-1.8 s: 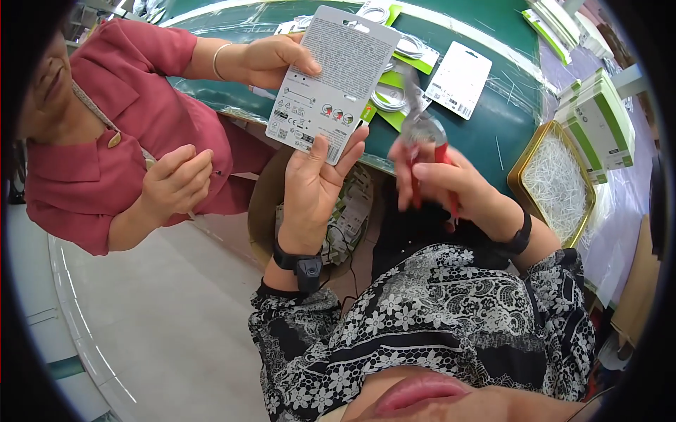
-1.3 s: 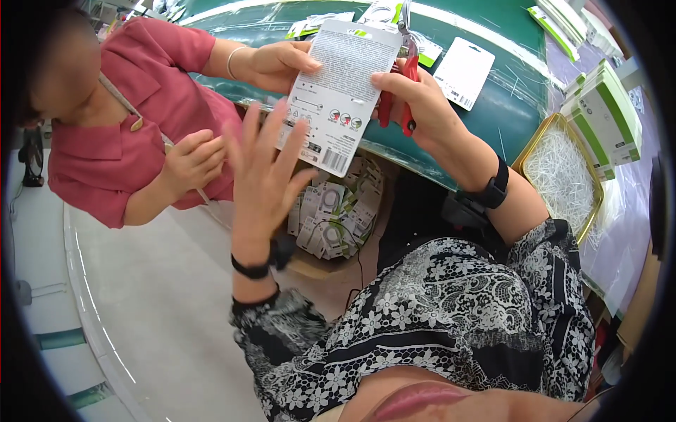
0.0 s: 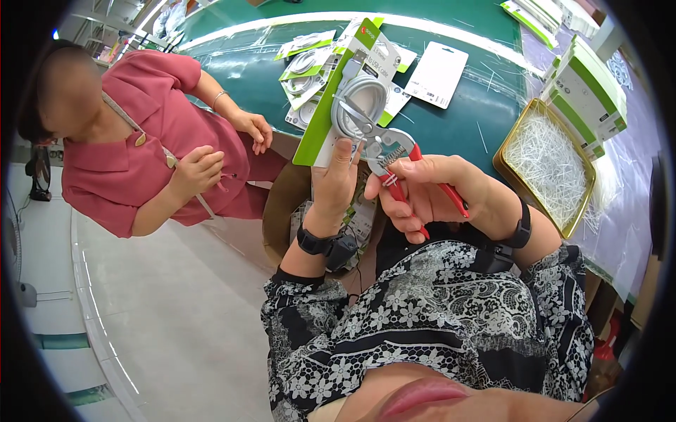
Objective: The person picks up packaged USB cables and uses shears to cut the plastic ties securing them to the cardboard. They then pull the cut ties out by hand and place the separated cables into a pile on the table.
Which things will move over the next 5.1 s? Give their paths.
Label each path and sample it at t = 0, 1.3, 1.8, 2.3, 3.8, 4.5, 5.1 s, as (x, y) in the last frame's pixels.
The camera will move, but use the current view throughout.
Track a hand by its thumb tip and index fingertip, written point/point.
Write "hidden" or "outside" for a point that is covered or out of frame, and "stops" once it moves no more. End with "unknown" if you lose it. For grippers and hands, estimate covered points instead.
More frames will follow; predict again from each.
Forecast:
red-handled shears: (393, 158) (424, 98) (542, 128) (590, 215) (526, 168) (522, 168) (531, 151)
green and white cardboard backing card: (344, 95) (330, 91) (252, 69) (252, 69) hidden hidden hidden
coiled white USB cable: (359, 105) (395, 166) (375, 149) (375, 149) hidden hidden hidden
USB cable package: (436, 74) (436, 74) (436, 74) (436, 74) (540, 101) (543, 105) (542, 118)
left hand: (344, 140)/(341, 116) (317, 105)/(322, 92) (281, 129)/(289, 117) (358, 126)/(363, 118) (509, 133)/(499, 101) (511, 145)/(504, 109) (508, 158)/(504, 124)
right hand: (398, 157)/(370, 196) (408, 112)/(398, 97) (527, 147)/(509, 105) (576, 228)/(573, 189) (526, 187)/(540, 164) (524, 188)/(535, 174) (532, 171)/(544, 156)

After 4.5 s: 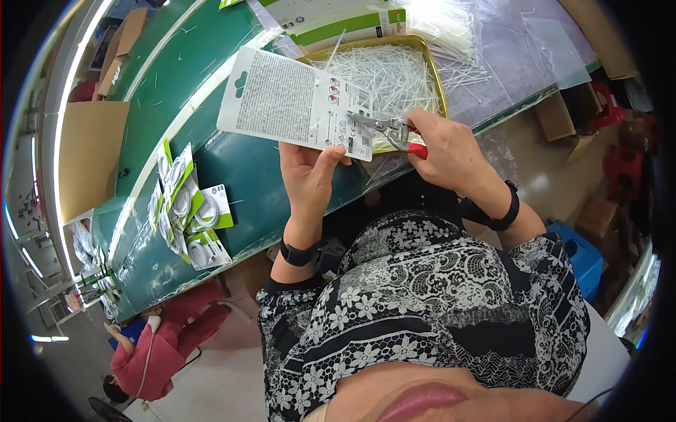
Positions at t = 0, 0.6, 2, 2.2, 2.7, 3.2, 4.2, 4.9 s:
red-handled shears: (394, 131) (388, 107) (383, 128) (388, 125) (380, 148) (339, 145) (335, 75) (375, 93)
USB cable package: (296, 102) (317, 106) (326, 104) (320, 86) (261, 137) (267, 131) (296, 116) (259, 278)
left hand: (337, 145)/(307, 116) (350, 154)/(326, 123) (357, 138)/(341, 113) (330, 127)/(318, 106) (260, 118)/(281, 83) (276, 114)/(300, 77) (291, 106)/(307, 100) (258, 292)/(247, 281)
right hand: (415, 145)/(414, 123) (408, 122)/(408, 96) (401, 143)/(396, 116) (412, 144)/(404, 114) (399, 161)/(388, 130) (369, 152)/(352, 120) (319, 117)/(314, 97) (373, 106)/(368, 80)

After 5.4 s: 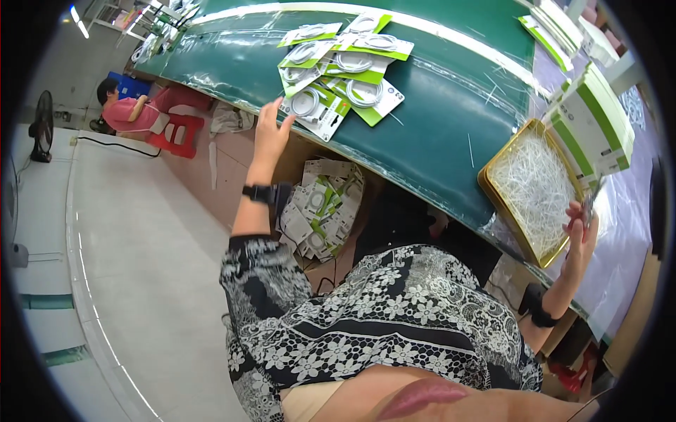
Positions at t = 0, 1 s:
red-handled shears: (586, 211) (579, 236)
left hand: (290, 116)/(280, 100) (362, 60)/(346, 53)
right hand: (577, 217)/(584, 201) (568, 258)/(575, 235)

